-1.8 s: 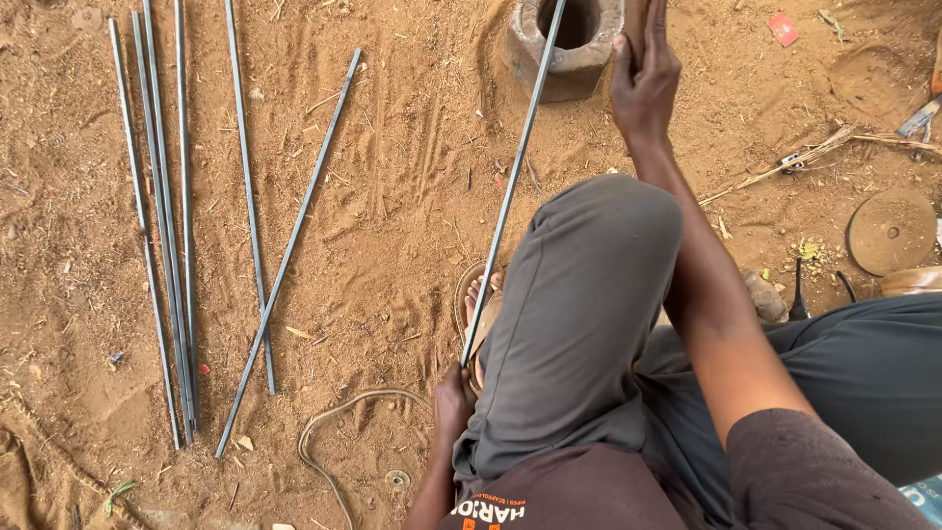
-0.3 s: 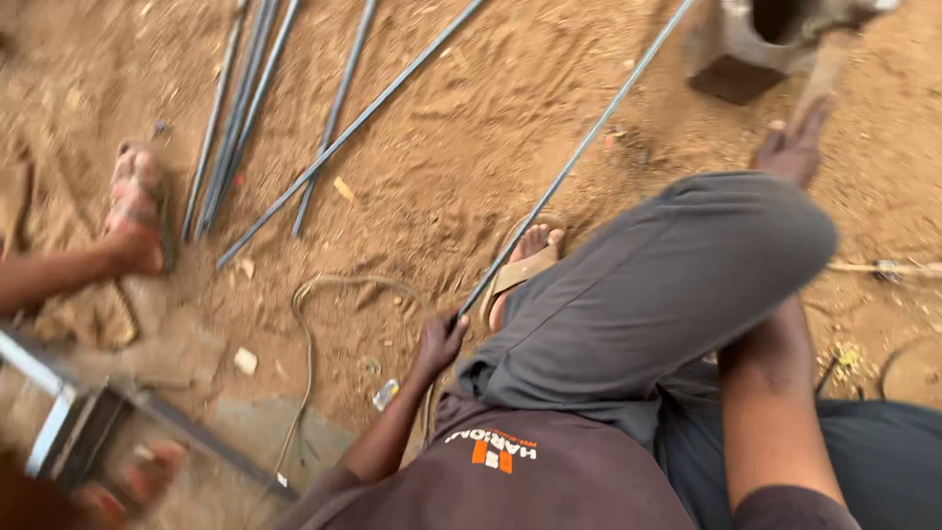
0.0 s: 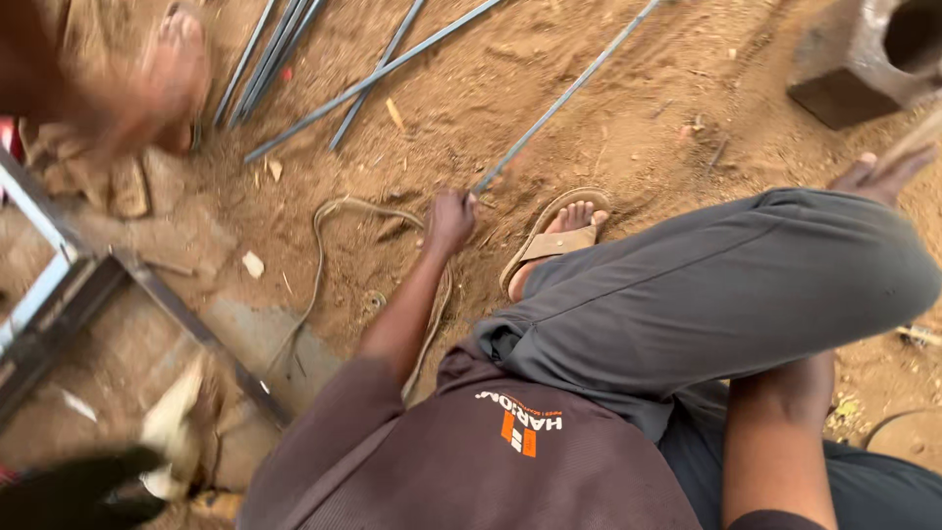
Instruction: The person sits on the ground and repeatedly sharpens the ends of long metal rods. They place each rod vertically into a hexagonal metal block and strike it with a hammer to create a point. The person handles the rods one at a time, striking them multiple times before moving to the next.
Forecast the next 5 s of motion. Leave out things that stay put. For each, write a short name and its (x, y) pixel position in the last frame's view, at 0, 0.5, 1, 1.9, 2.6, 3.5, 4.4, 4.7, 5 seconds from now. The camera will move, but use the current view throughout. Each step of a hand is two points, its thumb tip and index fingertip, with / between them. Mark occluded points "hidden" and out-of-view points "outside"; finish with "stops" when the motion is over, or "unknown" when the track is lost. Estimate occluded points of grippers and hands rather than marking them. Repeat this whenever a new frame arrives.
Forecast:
wooden-handled hammer: (916, 143) (909, 145) (916, 122) (937, 111) (937, 111) (909, 131) (886, 152) (885, 154) (902, 139)
long steel rod: (574, 88) (590, 53) stops
long steel rod: (390, 66) (390, 66) (390, 66) (517, 55) (558, 38) (912, 16) outside outside (885, 67)
left hand: (471, 196)/(469, 201) (370, 114)/(345, 91) (346, 130)/(323, 98) (414, 218)/(415, 218) (451, 206)/(451, 210) (931, 30)/(939, 82) outside outside outside/(925, 117)
right hand: (862, 180)/(932, 160) (865, 171)/(938, 157) (867, 140)/outside (870, 145)/outside (864, 143)/(935, 138) (841, 171)/(923, 153) (835, 173)/(909, 163) stops

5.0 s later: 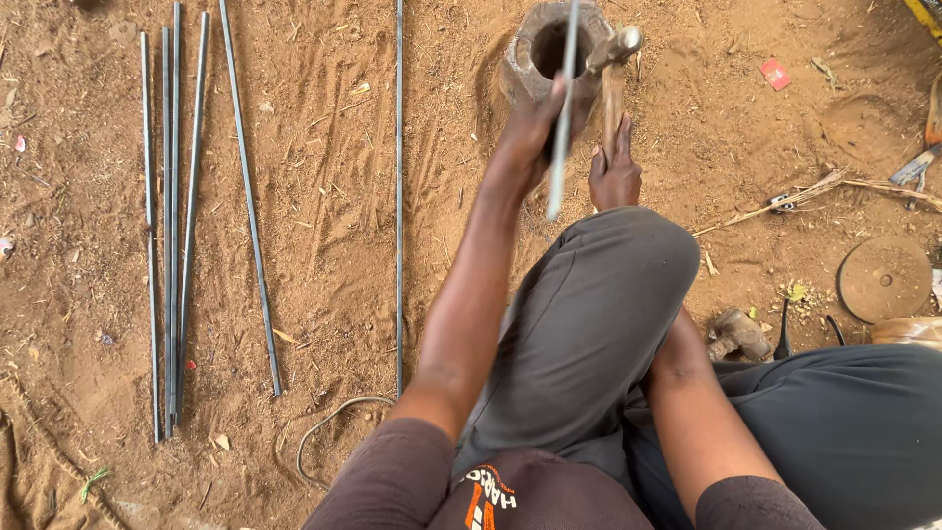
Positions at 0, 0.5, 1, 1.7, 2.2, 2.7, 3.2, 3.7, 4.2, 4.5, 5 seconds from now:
wooden-handled hammer: (612, 106) (615, 104) (607, 61) (611, 75) (614, 107) (615, 116) (611, 111) (623, 74) (613, 64) (598, 61) (594, 65)
long steel rod: (568, 74) (546, 72) (564, 63) (567, 58) (569, 57) (605, 9) (590, 23) (568, 41) (578, 54) (560, 63) (533, 146)
left hand: (558, 90)/(575, 112) (509, 187)/(505, 203) (537, 144)/(551, 154) (541, 148)/(551, 158) (545, 159)/(551, 165) (583, 6)/(620, 14) (572, 35)/(608, 51) (547, 141)/(552, 148) (555, 138)/(552, 123) (525, 188)/(521, 177) (474, 297)/(484, 308)
right hand: (600, 156)/(632, 119) (601, 151)/(634, 116) (590, 113)/(626, 73) (592, 127)/(628, 93) (605, 158)/(636, 119) (599, 154)/(631, 115) (598, 155)/(632, 119) (605, 124)/(646, 86) (595, 99)/(630, 57) (587, 106)/(620, 64) (585, 102)/(615, 62)

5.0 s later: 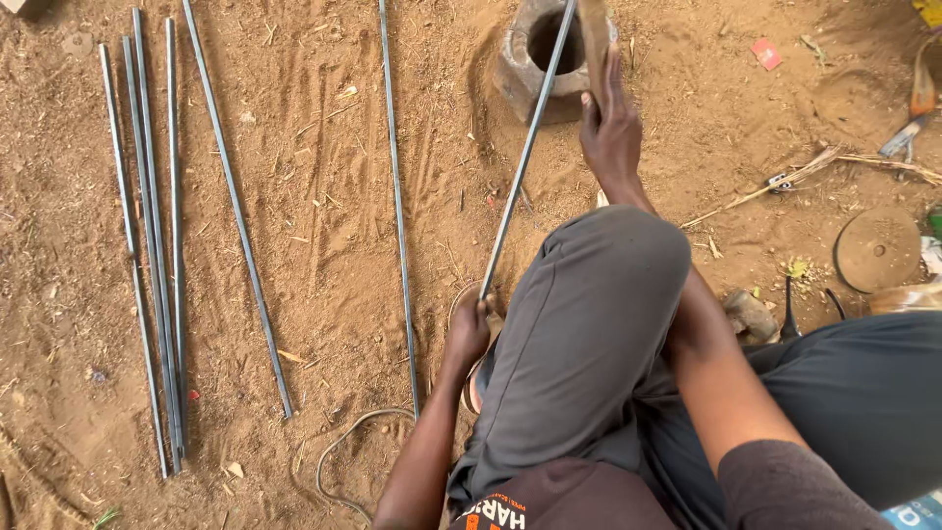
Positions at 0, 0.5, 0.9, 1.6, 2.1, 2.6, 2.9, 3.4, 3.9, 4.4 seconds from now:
wooden-handled hammer: (596, 56) (597, 52) (596, 23) (606, 96) (614, 101) (604, 103) (603, 90) (591, 69) (578, 67) (602, 41)
long steel rod: (530, 140) (519, 182) (513, 189) (530, 130) (601, 47) (550, 90) (544, 85) (551, 89) (546, 119) (513, 190)
left hand: (482, 299)/(491, 309) (459, 382)/(461, 382) (450, 407)/(456, 412) (496, 249)/(503, 260) (591, 52)/(628, 62) (531, 158)/(545, 176) (514, 195)/(524, 194) (521, 198)/(520, 183) (504, 240)/(501, 217) (442, 373)/(444, 357)
right hand: (587, 94)/(618, 53) (595, 82)/(618, 32) (590, 54)/(614, 2) (596, 146)/(626, 105) (597, 147)/(627, 113) (594, 151)/(624, 110) (593, 139)/(627, 100) (577, 105)/(609, 65) (577, 129)/(602, 81) (597, 92)/(629, 42)

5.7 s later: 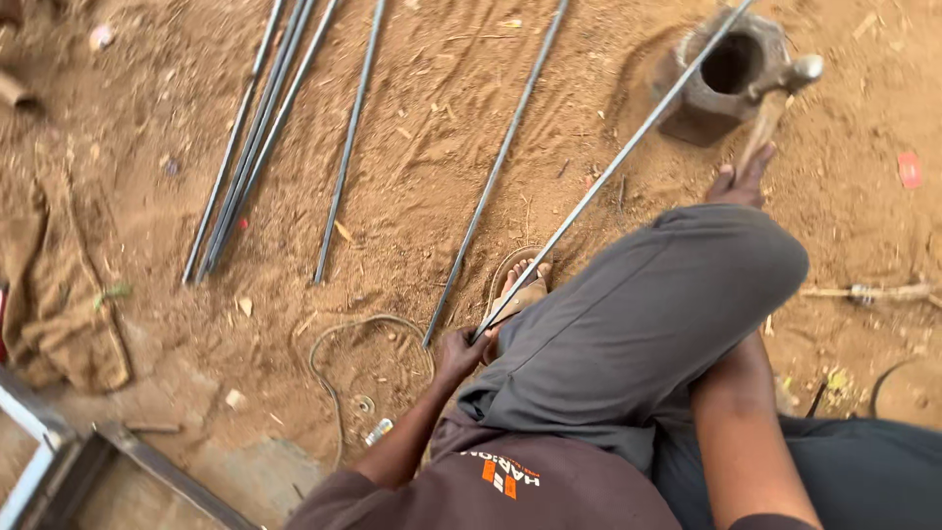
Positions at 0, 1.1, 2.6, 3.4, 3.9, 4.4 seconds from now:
wooden-handled hammer: (762, 130) (746, 149) (757, 136) hidden hidden hidden
long steel rod: (611, 169) (504, 139) stops
long steel rod: (353, 121) (355, 97) (537, 95) (812, 79) (821, 81) (833, 84)
left hand: (487, 334)/(479, 345) (358, 245)/(321, 239) (524, 241)/(528, 239) (883, 43)/(908, 66) (900, 27)/(910, 59) (913, 29)/(918, 63)
right hand: (730, 171)/(767, 157) (711, 182)/(760, 164) (721, 176)/(772, 148) (716, 186)/(762, 161) (713, 186)/(757, 168) (704, 191)/(745, 171)

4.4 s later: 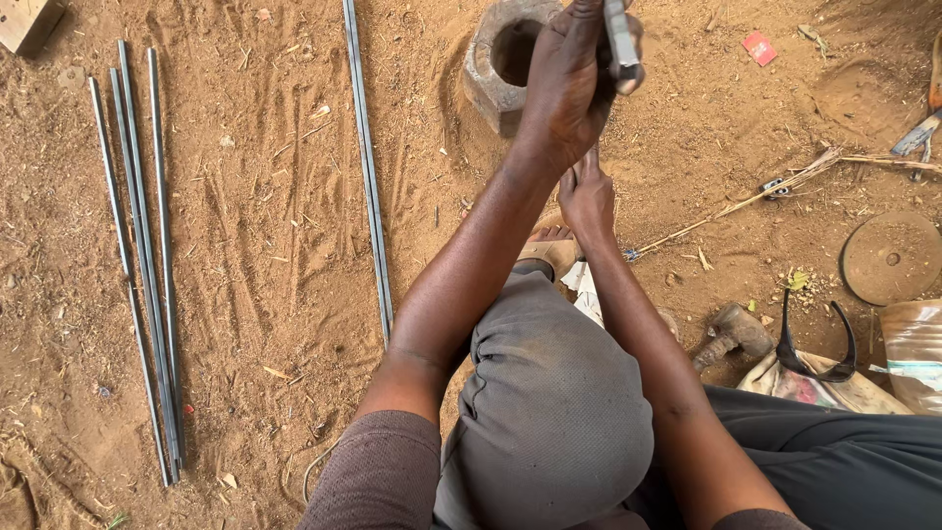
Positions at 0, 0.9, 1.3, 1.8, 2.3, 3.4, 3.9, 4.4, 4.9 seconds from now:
wooden-handled hammer: hidden (573, 108) (549, 87) (543, 87) (576, 122) (575, 122) (554, 58) (525, 63) (547, 43)
long steel rod: (617, 18) (514, 80) (510, 76) (514, 77) (513, 102) (502, 90) (476, 214) (468, 261) (472, 261)
left hand: outside/(624, 15) (501, 158)/(514, 167) (504, 131)/(516, 141) (512, 135)/(518, 149) (513, 175)/(533, 184) (498, 194)/(508, 208) (448, 389)/(458, 399) (450, 453)/(454, 448) (444, 462)/(450, 456)
right hand: (565, 170)/(592, 133) (569, 156)/(597, 111) (553, 123)/(573, 73) (549, 148)/(573, 101) (568, 179)/(597, 138) (567, 180)/(599, 140) (547, 125)/(578, 77) (533, 114)/(546, 67) (553, 89)/(572, 35)

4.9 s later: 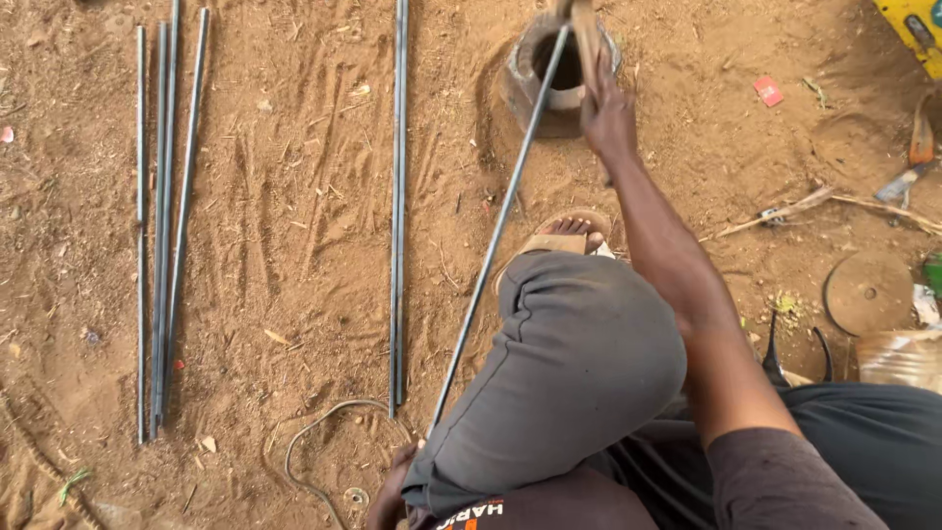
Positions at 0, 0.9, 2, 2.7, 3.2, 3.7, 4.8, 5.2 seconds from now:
wooden-handled hammer: (589, 52) (617, 36) (619, 112) (605, 130) (600, 143) (589, 154) (615, 173) (631, 182)
long steel rod: (499, 228) (498, 220) (409, 212) stops
bunch of steel rods: (168, 218) (168, 218) (168, 218) (168, 218) (168, 218) (168, 218) (206, 296) (234, 216)
left hand: (426, 442)/(431, 438) (425, 417)/(439, 427) (378, 352)/(373, 346) (396, 353)/(390, 352) (395, 353)/(381, 350) (335, 337)/(338, 348) (220, 340)/(184, 340) (288, 336)/(291, 338)
right hand: (587, 94)/(612, 49) (604, 62)/(634, 23) (605, 156)/(637, 121) (586, 178)/(619, 149) (579, 186)/(612, 157) (561, 230)/(590, 205) (514, 255)/(530, 232) (558, 235)/(580, 217)

